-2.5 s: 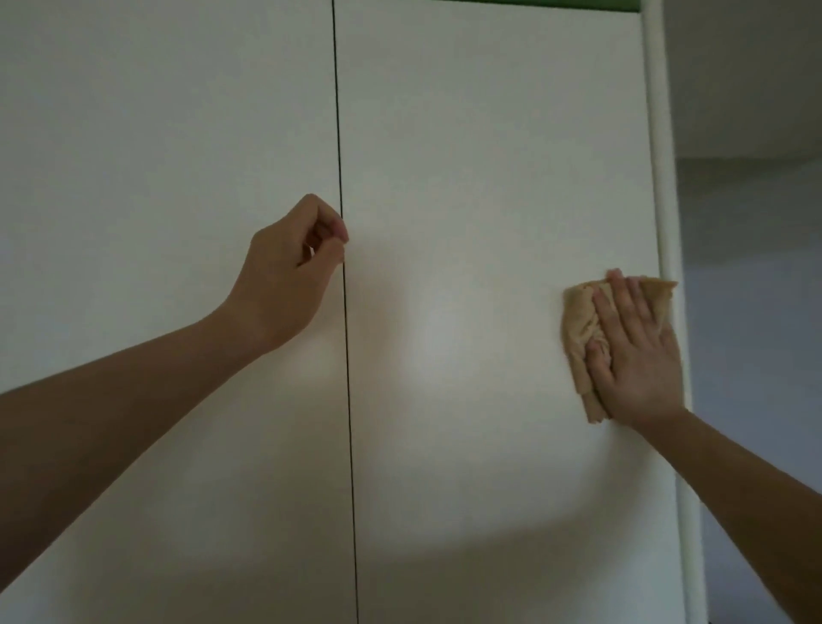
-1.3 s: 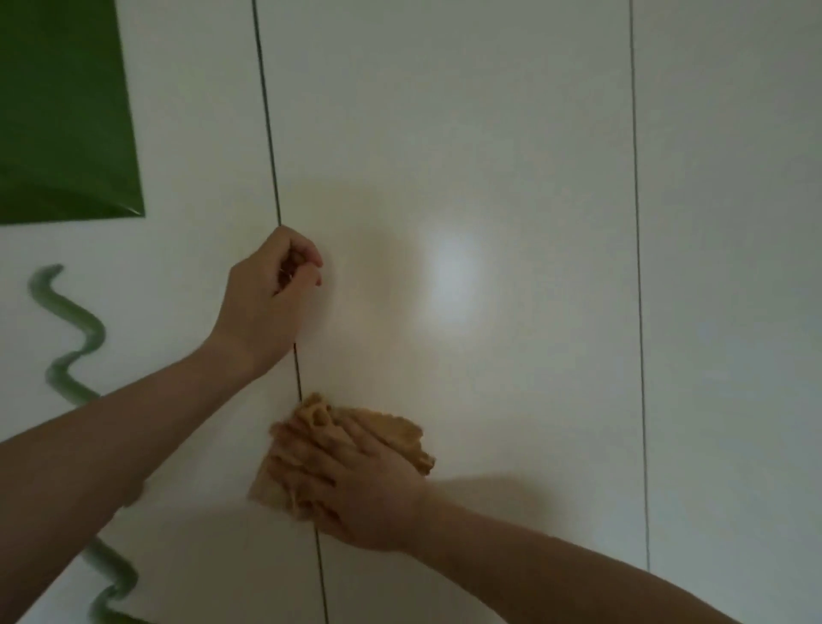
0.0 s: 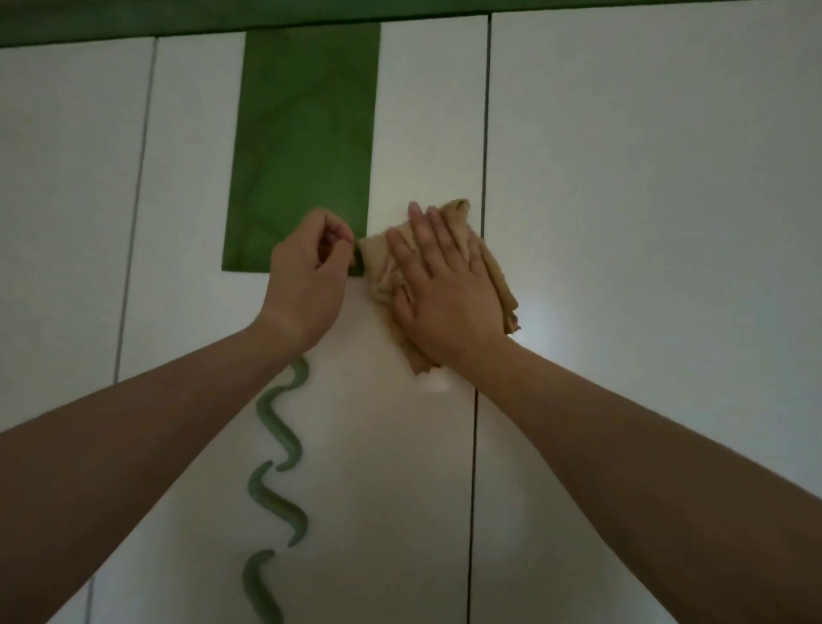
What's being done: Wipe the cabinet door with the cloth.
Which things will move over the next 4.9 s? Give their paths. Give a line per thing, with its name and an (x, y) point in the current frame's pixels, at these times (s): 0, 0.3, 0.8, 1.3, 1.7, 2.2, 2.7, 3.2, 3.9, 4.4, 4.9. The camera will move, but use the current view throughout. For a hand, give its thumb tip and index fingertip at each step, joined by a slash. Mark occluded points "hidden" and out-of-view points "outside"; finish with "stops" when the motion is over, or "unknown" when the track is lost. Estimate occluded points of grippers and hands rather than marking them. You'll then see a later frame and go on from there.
tan striped cleaning cloth: (434, 280) (412, 542) (606, 390) outside outside outside outside outside outside outside outside
left hand: (341, 241)/(350, 244) (375, 283)/(383, 286) (476, 328)/(487, 326) (603, 415)/(608, 412) outside outside (803, 614)/outside outside outside outside outside
right hand: (396, 276)/(398, 223) (390, 590)/(356, 540) (575, 388)/(581, 330) outside outside outside outside outside outside outside outside

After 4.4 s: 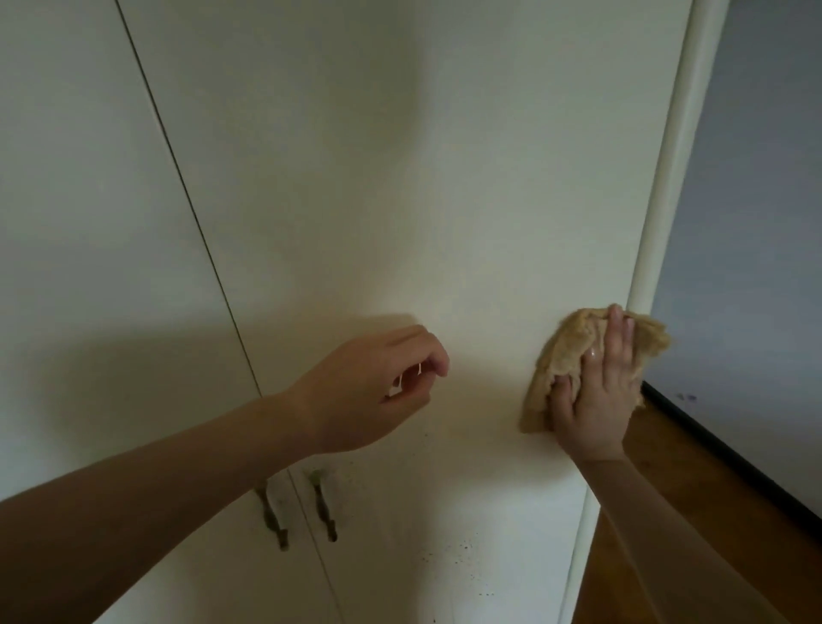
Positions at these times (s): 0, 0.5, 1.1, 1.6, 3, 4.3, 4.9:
tan striped cleaning cloth: (593, 364) (377, 409) (46, 500) outside outside outside outside
left hand: (427, 371)/(436, 377) (208, 420)/(220, 421) outside outside outside unknown
right hand: (571, 360)/(598, 310) (352, 411)/(359, 359) (37, 539)/outside outside outside unknown

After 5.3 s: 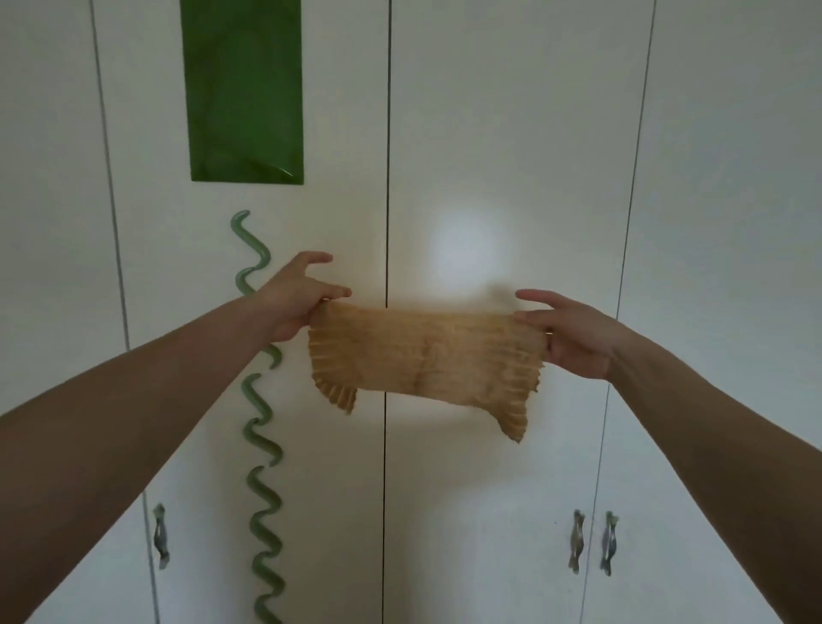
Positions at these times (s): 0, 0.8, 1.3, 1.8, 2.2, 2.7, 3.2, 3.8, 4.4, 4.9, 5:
tan striped cleaning cloth: (428, 358) (473, 434) (490, 462) (505, 478) (507, 485) (495, 482) (487, 513) (484, 578) outside (473, 533) (463, 504)
left hand: (346, 298)/(339, 263) (389, 395)/(385, 395) (416, 441)/(424, 441) (444, 451)/(441, 447) (462, 461)/(442, 451) (479, 478)/(476, 443) (481, 522)/(477, 485) (478, 582)/(475, 548) outside (460, 536)/(459, 503) (448, 508)/(448, 476)
right hand: (516, 322)/(511, 299) (548, 396)/(550, 403) (572, 451)/(552, 444) (568, 448)/(569, 438) (572, 459)/(584, 459) (519, 470)/(538, 437) (511, 508)/(524, 476) (509, 571)/(524, 540) outside/(504, 623) (495, 524)/(509, 493) (484, 495)/(498, 462)

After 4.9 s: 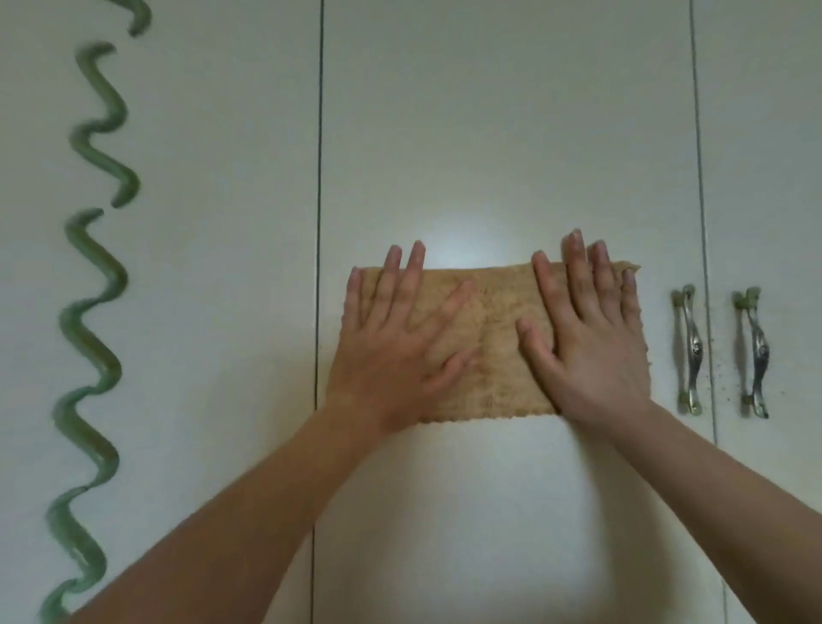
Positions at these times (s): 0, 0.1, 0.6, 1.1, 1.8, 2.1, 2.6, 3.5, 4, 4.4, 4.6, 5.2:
tan striped cleaning cloth: (488, 342) (465, 282) (385, 403) outside outside (520, 491) (545, 342) (714, 513) outside outside outside outside
left hand: (463, 347)/(458, 281) (437, 283)/(436, 219) (356, 418)/(343, 351) outside/(378, 595) outside/(453, 620) (502, 486)/(506, 416) (546, 333)/(545, 275) (661, 512)/(646, 445) outside outside outside outside
right hand: (528, 320)/(548, 251) (502, 253)/(523, 187) (417, 383)/(427, 315) (449, 621)/(453, 547) outside/(570, 594) (597, 473)/(614, 409) (581, 323)/(595, 260) (767, 483)/(786, 422) outside outside outside outside

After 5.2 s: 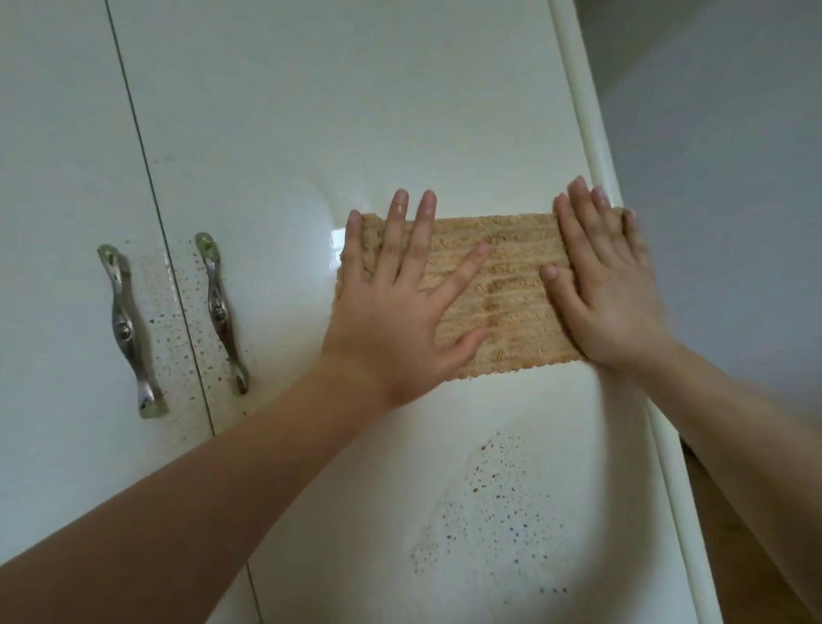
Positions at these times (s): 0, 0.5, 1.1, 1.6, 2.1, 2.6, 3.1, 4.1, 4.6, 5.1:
tan striped cleaning cloth: (495, 293) (509, 499) outside outside outside (49, 142) (171, 264) (369, 216) (7, 427) (123, 519)
left hand: (484, 327)/(482, 241) (477, 539)/(504, 454) outside outside outside outside outside outside outside outside
right hand: (551, 262)/(569, 196) (580, 488)/(618, 432) outside/(300, 581) outside unknown

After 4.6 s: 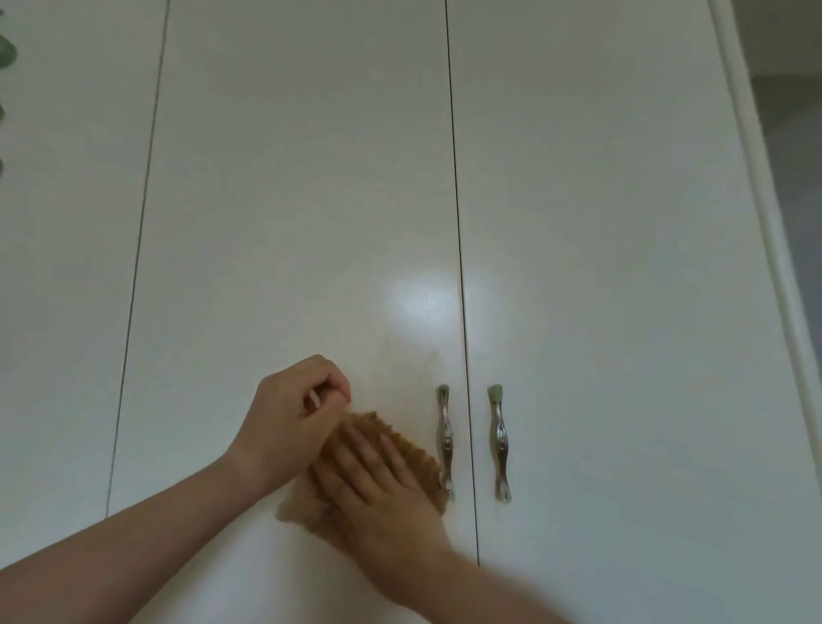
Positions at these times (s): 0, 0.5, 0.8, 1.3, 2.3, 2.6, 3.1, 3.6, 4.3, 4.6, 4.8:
tan striped cleaning cloth: (363, 482) (422, 569) (464, 496) (471, 484) (522, 442) (533, 426) (494, 487) (559, 532) (491, 569) (363, 428) (345, 502)
left hand: (330, 396)/(345, 408) (318, 467)/(328, 481) (334, 466)/(343, 479) (348, 479)/(360, 496) (359, 477)/(364, 491) (379, 470)/(382, 479) (368, 493)/(378, 502) (365, 502)/(373, 510) (334, 502)/(342, 513) (264, 509)/(275, 519) (206, 573)/(213, 592)
right hand: (333, 512)/(324, 451) (384, 573)/(395, 508) (498, 476)/(477, 440) (478, 443)/(471, 468) (532, 419)/(527, 423) (540, 403)/(533, 400) (495, 483)/(487, 487) (569, 531)/(566, 523) (501, 535)/(495, 529) (373, 418)/(378, 396) (325, 544)/(321, 482)

